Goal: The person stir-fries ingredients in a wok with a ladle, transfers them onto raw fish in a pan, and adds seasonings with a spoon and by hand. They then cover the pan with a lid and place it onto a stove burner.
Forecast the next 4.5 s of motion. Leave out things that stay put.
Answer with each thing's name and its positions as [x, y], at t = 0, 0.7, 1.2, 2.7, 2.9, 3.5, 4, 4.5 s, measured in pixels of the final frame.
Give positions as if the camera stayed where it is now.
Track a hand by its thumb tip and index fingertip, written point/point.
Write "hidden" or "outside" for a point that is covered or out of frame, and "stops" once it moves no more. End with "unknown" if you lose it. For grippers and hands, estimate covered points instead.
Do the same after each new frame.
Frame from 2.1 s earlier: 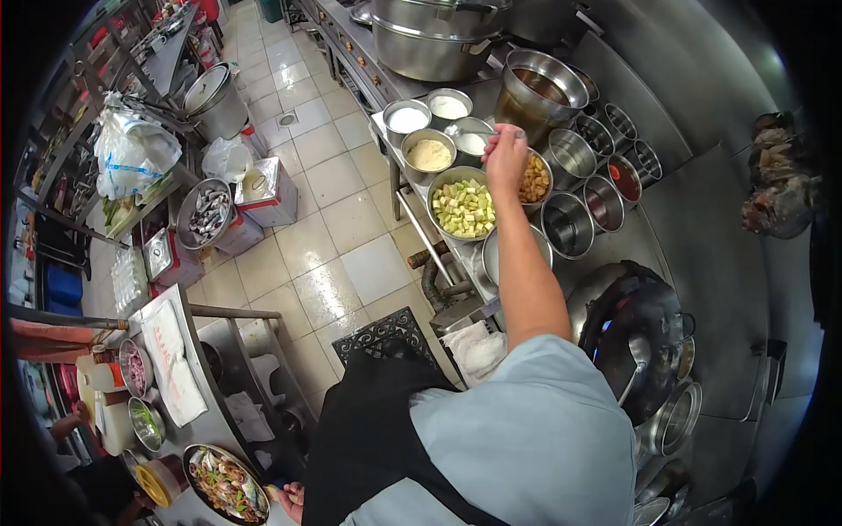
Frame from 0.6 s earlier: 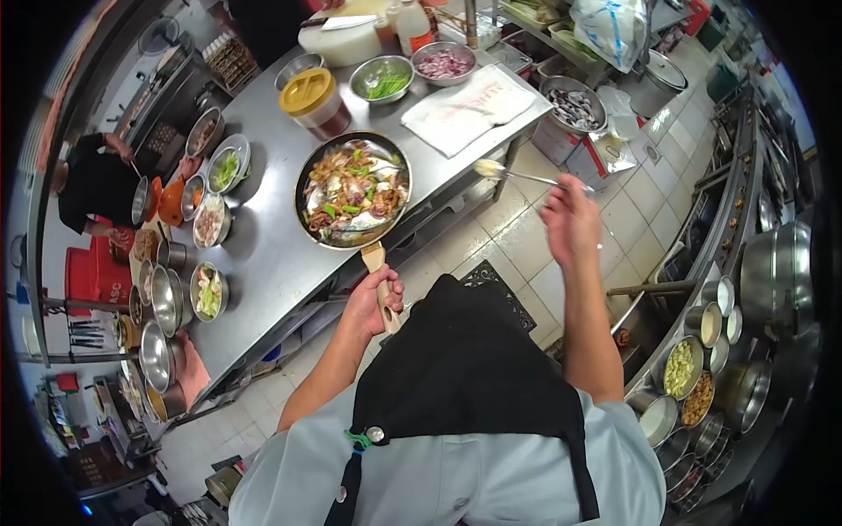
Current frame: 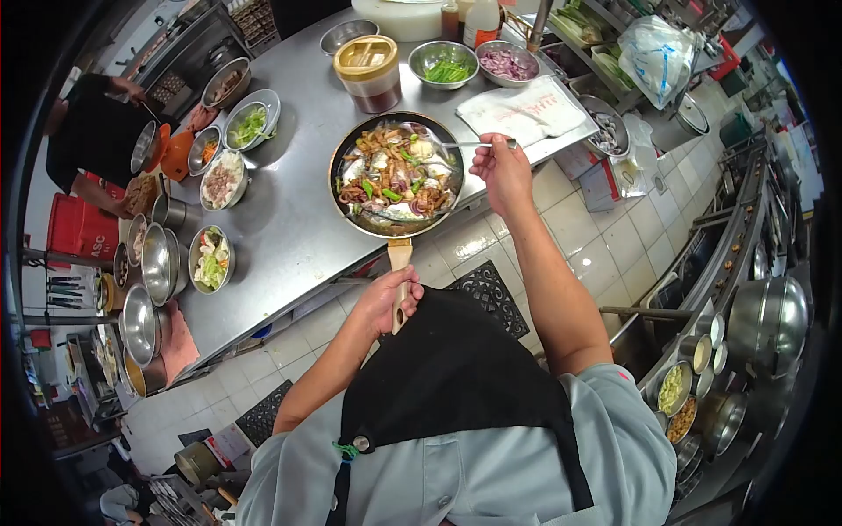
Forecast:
frying pan of fish with wooden handle: [396, 175] [391, 177] [394, 178] [428, 189] [426, 187] [431, 189] stops
metal seasoning spoon: [458, 145] [388, 125] [409, 157] [695, 366] [696, 366] [693, 370] [690, 359] [701, 357]
left hand: [410, 266]/[414, 279] [409, 267]/[413, 280] [409, 267]/[414, 279] [427, 248]/[437, 262] [427, 248]/[436, 263] [434, 253]/[441, 269] [434, 253]/[441, 268] [448, 260]/[451, 273]
right hand: [499, 136]/[483, 140] [400, 114]/[391, 121] [412, 153]/[402, 160] [709, 391]/[708, 383] [713, 383]/[709, 377] [709, 386]/[706, 379] [705, 379]/[703, 371] [715, 378]/[713, 372]

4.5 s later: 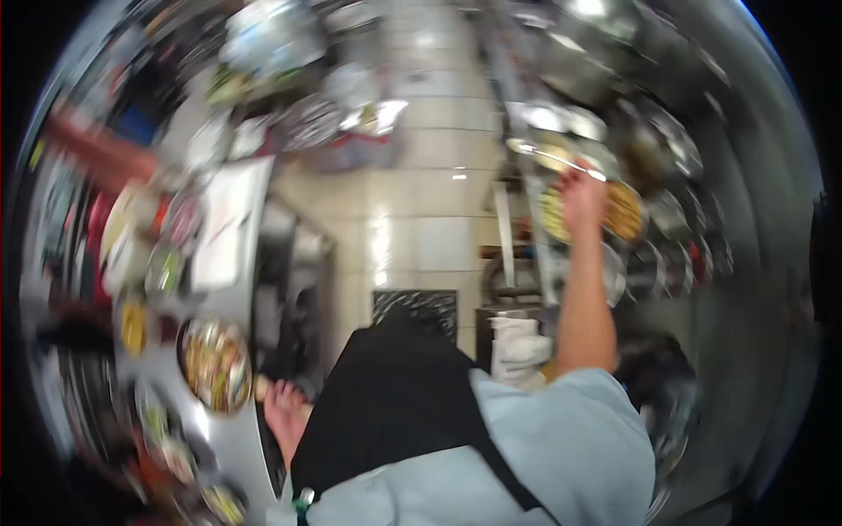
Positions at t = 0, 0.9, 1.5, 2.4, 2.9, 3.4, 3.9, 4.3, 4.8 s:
frying pan of fish with wooden handle: [214, 366] [206, 376] [203, 376] [234, 307] [321, 162] [405, 44] outside outside outside
metal seasoning spoon: [553, 158] [233, 303] [195, 317] [609, 219] [583, 169] [568, 163] stops
left hand: [269, 384]/[278, 389] [266, 411]/[276, 414] [262, 417]/[271, 425] [265, 393]/[268, 396] [309, 273]/[312, 272] [377, 105]/[378, 105] [440, 17]/[437, 17] outside [481, 1]/[479, 0]
right hand: [575, 162]/[566, 160] [210, 307]/[214, 314] [184, 338]/[184, 335] [630, 241]/[623, 232] [610, 175]/[608, 169] [503, 122]/[498, 119] [482, 64]/[479, 67] [494, 54]/[490, 57] [487, 45]/[485, 50]

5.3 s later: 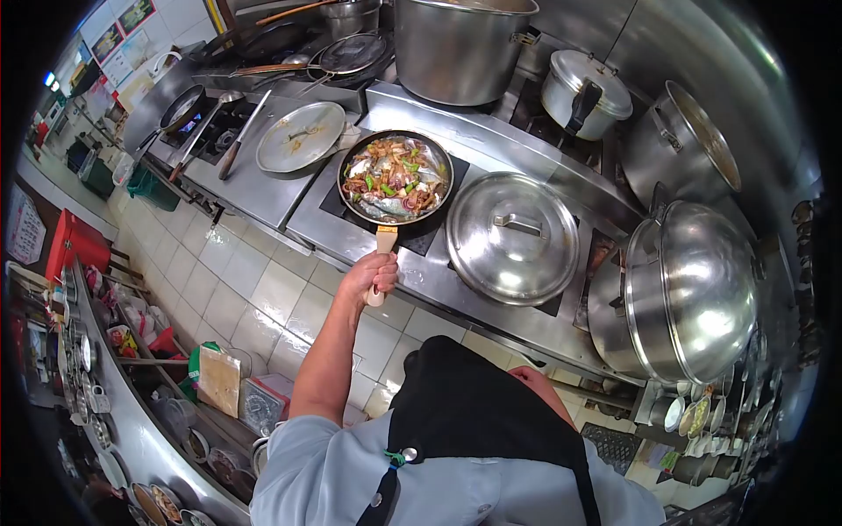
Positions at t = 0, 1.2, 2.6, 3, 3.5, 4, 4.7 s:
translucent plastic seasoning container: hidden hidden outside outside outside [631, 501] [696, 466]
orange plastic lid: hidden hidden hidden outside outside [646, 506] [697, 481]
left hand: [394, 261]/[389, 265] [561, 379]/[550, 380] [619, 441]/[622, 433] [626, 439]/[627, 433] [632, 438]/[633, 433] [646, 445]/[645, 438] [707, 458]/[697, 462]
right hand: [512, 376]/[508, 374] [585, 467]/[579, 471] [617, 507]/[614, 507] [605, 523]/[604, 522] outside [629, 506]/[628, 506] [697, 484]/[697, 476]

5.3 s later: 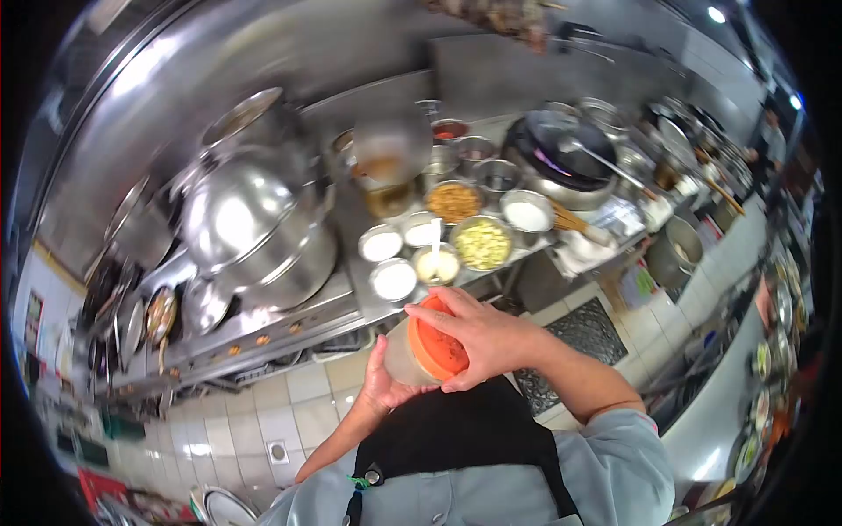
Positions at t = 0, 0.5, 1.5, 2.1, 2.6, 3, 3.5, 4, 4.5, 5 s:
translucent plastic seasoning container: [413, 352] [257, 393] [218, 405] [184, 411] [184, 421] [182, 412] [177, 418] [181, 420] [175, 414] [151, 401]
orange plastic lid: [438, 339] [221, 364] [183, 398] [155, 410] [156, 419] [154, 407] [148, 410] [152, 414] [151, 403] [131, 383]
left hand: [379, 333]/[423, 328] [239, 407]/[266, 385] [196, 426]/[212, 408] [169, 433]/[180, 416] [171, 439]/[184, 426] [166, 428]/[182, 418] [161, 431]/[175, 422] [165, 435]/[178, 426] [161, 429]/[174, 417] [140, 413]/[152, 398]
right hand: [453, 384]/[416, 304] [255, 379]/[230, 363] [234, 421]/[240, 420] [146, 364]/[149, 366] [152, 325]/[154, 327] [167, 298]/[168, 299] [156, 291]/[158, 291] [148, 321]/[149, 319] [151, 312]/[153, 310] [141, 319]/[143, 320]

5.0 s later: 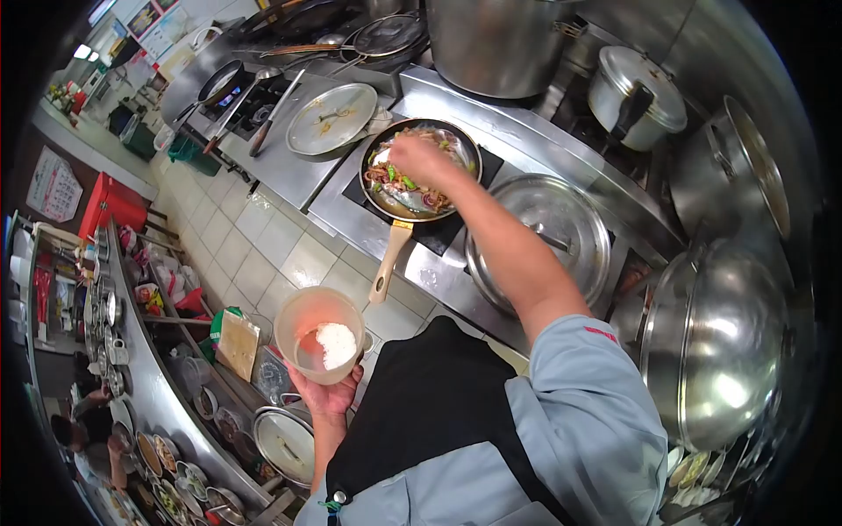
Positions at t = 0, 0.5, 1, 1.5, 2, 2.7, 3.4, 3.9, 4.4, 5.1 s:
translucent plastic seasoning container: [320, 335] [388, 359] outside outside outside outside hidden hidden hidden hidden
orange plastic lid: [312, 323] [467, 339] outside outside outside outside hidden hidden hidden hidden
left hand: [285, 357]/[324, 331] [368, 353]/[411, 351] [662, 501]/[658, 486] [689, 521]/[680, 521] outside [620, 515]/[615, 497] [552, 478]/[546, 461] [514, 450]/[499, 437] [458, 445]/[448, 437] [338, 405]/[340, 406]
right hand: [398, 168]/[396, 166] [474, 335]/[474, 312] outside outside outside outside unknown

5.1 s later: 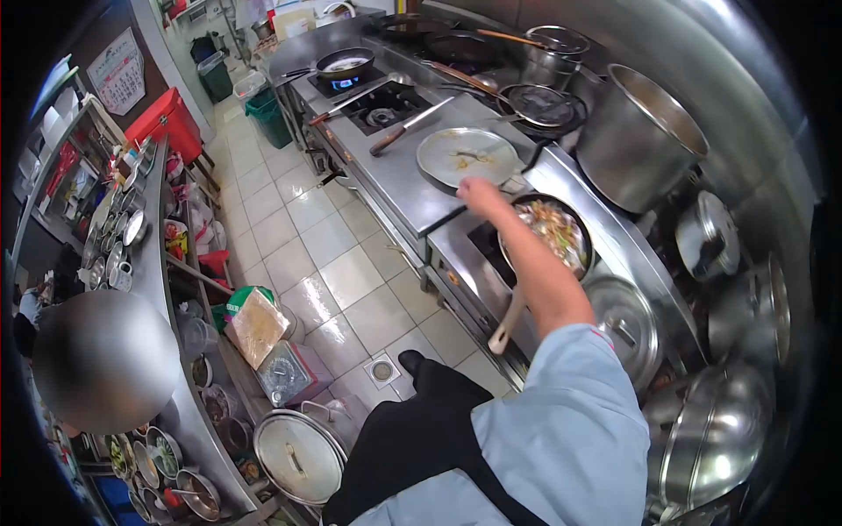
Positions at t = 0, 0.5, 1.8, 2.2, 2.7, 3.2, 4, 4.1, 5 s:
flat aluminium lid with yellow stains: [467, 156] [462, 156] [308, 435] [277, 373] [284, 348] [449, 300] [556, 234] [555, 233] [504, 197]
round metal stockpot lid: [297, 458] [297, 458] hidden hidden [299, 453] [297, 451] [279, 443] stops
left hand: [372, 425]/[369, 425] [349, 446]/[354, 451] unknown
right hand: [460, 192]/[462, 187] [468, 151]/[466, 145] [307, 435]/[303, 431] [285, 369]/[280, 369] [300, 311]/[277, 310] [460, 279]/[444, 264] [557, 232]/[559, 221] [556, 233]/[558, 221] [402, 195]/[396, 159]

